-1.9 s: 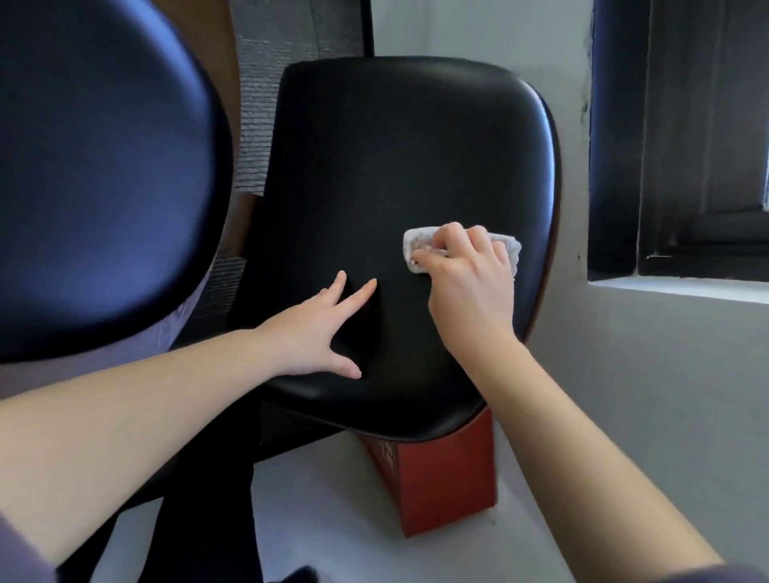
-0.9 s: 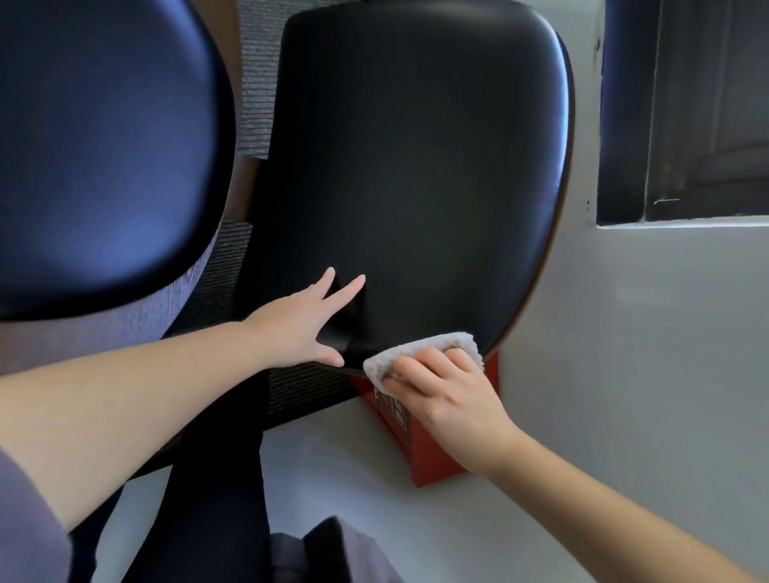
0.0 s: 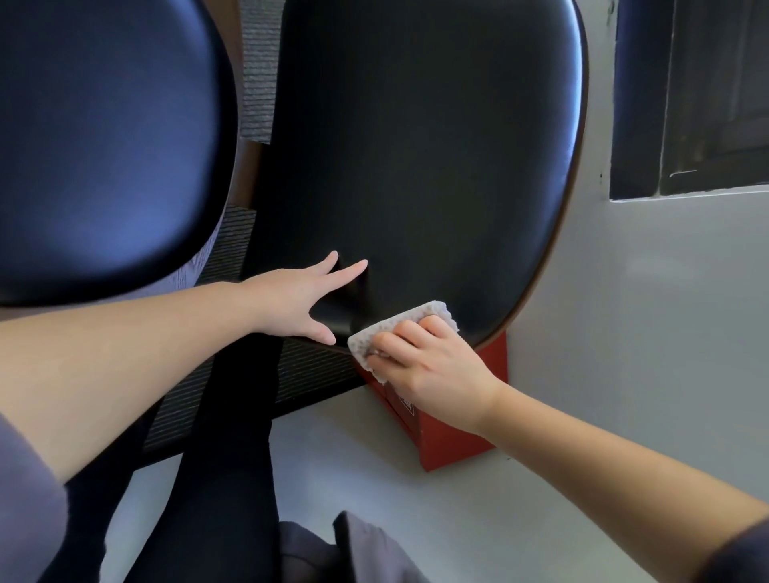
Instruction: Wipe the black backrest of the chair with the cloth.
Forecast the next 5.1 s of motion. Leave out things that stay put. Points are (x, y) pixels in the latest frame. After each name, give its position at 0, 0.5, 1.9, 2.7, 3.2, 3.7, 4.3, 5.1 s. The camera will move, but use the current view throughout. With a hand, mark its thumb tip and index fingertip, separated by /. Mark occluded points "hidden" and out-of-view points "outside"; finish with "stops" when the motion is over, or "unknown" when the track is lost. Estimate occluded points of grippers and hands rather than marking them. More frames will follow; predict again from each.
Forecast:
small white dotted cloth: (401, 334) (405, 283) outside outside outside outside outside (403, 115)
left hand: (333, 338)/(365, 258) (333, 318)/(355, 242) (379, 132)/(396, 94) outside outside outside outside (394, 143)/(414, 115)
right hand: (397, 356)/(382, 356) (398, 310)/(379, 309) outside outside outside outside outside (476, 66)/(499, 2)

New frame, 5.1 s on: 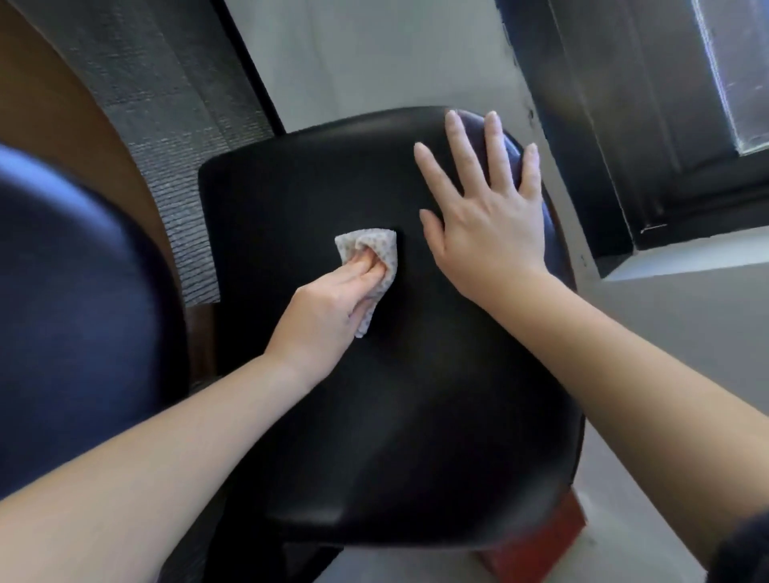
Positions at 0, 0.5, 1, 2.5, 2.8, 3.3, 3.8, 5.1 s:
small white dotted cloth: (368, 269) (375, 362) (390, 453) (525, 529) (566, 477) (568, 325) (518, 168) (282, 155)
left hand: (368, 300)/(379, 265) (374, 390)/(384, 367) (392, 475)/(404, 446) (529, 538)/(531, 514) (583, 461)/(584, 429) (605, 292)/(582, 258) (536, 122)/(509, 104) (281, 125)/(305, 131)
right hand: (429, 208)/(430, 146) (457, 322)/(461, 263) (467, 378)/(458, 327) (560, 532)/(555, 488) (589, 524)/(583, 484) (585, 401)/(588, 357) (551, 245)/(567, 204) (456, 182)/(514, 122)

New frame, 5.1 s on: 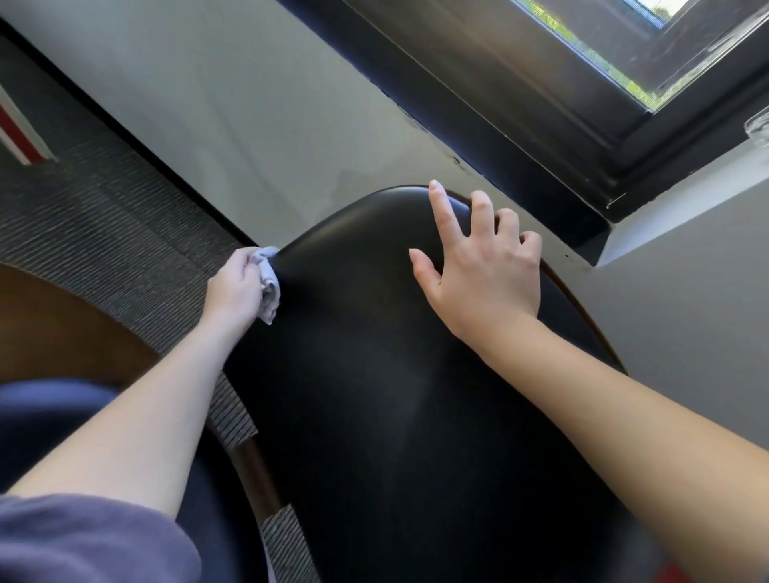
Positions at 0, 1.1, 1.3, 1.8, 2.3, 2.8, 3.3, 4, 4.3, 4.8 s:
small white dotted cloth: (264, 284) (386, 366) (419, 410) (462, 481) outside outside outside outside outside (444, 556)
left hand: (254, 261)/(276, 255) (389, 377)/(394, 350) (421, 427)/(430, 397) (463, 494)/(469, 462) outside/(533, 559) outside outside outside outside (446, 566)/(434, 519)
right hand: (420, 247)/(445, 179) (419, 246)/(444, 179) (426, 285)/(431, 214) (490, 440)/(469, 371) (573, 503)/(541, 447) (617, 537)/(582, 482) (633, 531)/(586, 488) (599, 567)/(582, 500) (572, 581)/(547, 515) (489, 518)/(479, 456)

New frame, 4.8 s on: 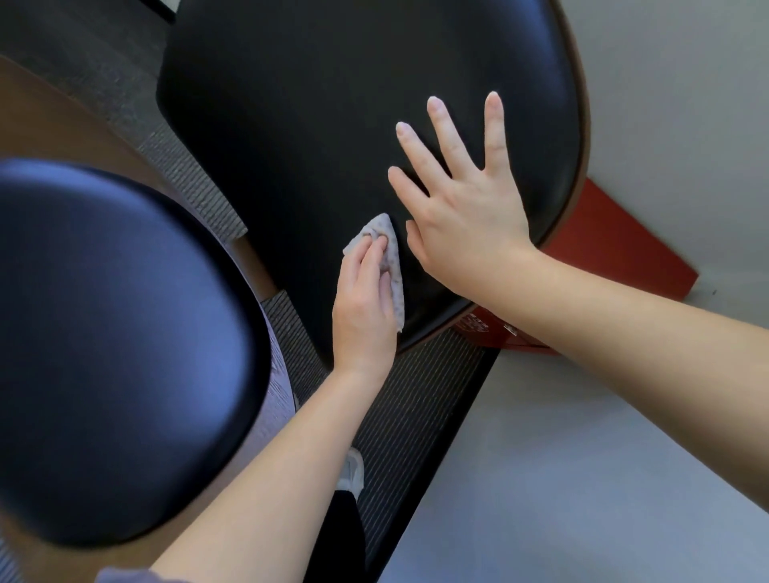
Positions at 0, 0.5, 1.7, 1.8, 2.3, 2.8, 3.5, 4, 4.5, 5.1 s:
small white dotted cloth: (379, 264) (322, 193) (185, 32) (182, 35) (198, 22) (304, 159) (377, 290) (424, 328) (415, 340) (396, 352)
left hand: (379, 271)/(370, 236) (326, 194)/(319, 169) (197, 61)/(163, 10) (186, 60)/(166, 15) (196, 54)/outside (307, 178)/(311, 134) (374, 304)/(382, 264) (418, 346)/(400, 296) (419, 350)/(394, 320) (392, 364)/(377, 340)
right hand: (408, 211)/(405, 162) (332, 153)/(307, 91) (311, 135)/(282, 74) (312, 135)/(284, 75) (315, 140)/(286, 78) (338, 128)/(312, 77) (414, 223)/(394, 178) (459, 266)/(437, 222) (462, 261)/(443, 225) (446, 271)/(429, 238)

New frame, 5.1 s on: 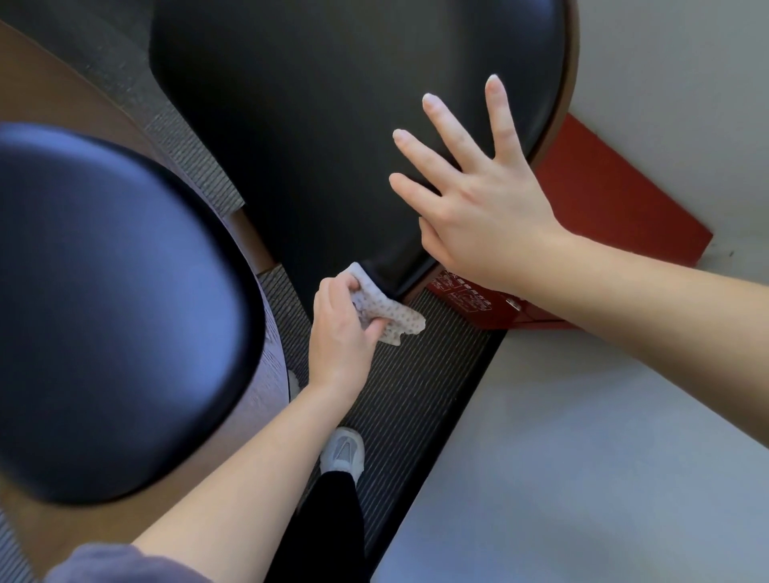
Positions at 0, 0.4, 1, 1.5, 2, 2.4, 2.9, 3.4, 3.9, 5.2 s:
small white dotted cloth: (383, 305) (386, 299) (338, 341) (335, 325) (349, 266) (329, 256) (297, 287) (314, 224) (286, 237) (319, 126)
left hand: (381, 319)/(363, 291) (382, 312)/(363, 280) (329, 351)/(320, 322) (328, 335)/(315, 301) (368, 292)/(336, 248) (355, 284)/(330, 237) (310, 297)/(290, 272) (338, 245)/(314, 207) (310, 248)/(287, 231) (360, 148)/(317, 104)
right hand: (427, 201)/(411, 170) (417, 203)/(407, 177) (390, 237)/(386, 204) (388, 236)/(383, 205) (376, 225)/(360, 184) (354, 219)/(330, 167) (342, 215)/(317, 171) (351, 170)/(327, 116) (352, 176)/(326, 125) (341, 79)/(311, 1)

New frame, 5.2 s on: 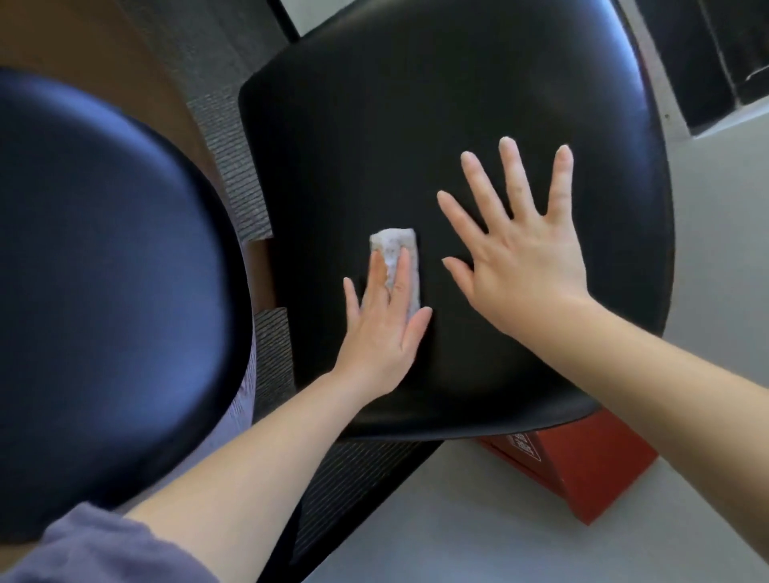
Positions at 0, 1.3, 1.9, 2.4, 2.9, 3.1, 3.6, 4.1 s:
small white dotted cloth: (395, 267) (334, 233) (273, 272) (272, 265) (210, 283) (221, 280) (380, 218) (380, 206)
left hand: (426, 305)/(402, 246) (367, 252)/(333, 217) (284, 287)/(273, 266) (250, 257)/(284, 244) (180, 265)/(191, 246) (177, 266)/(177, 265) (211, 304)/(217, 267) (185, 309)/(191, 269)
right hand: (440, 255)/(442, 180) (410, 260)/(401, 191) (407, 263)/(397, 198) (320, 251)/(328, 240) (241, 253)/(229, 268) (240, 257)/(235, 269) (381, 232)/(375, 235) (384, 236)/(372, 202)

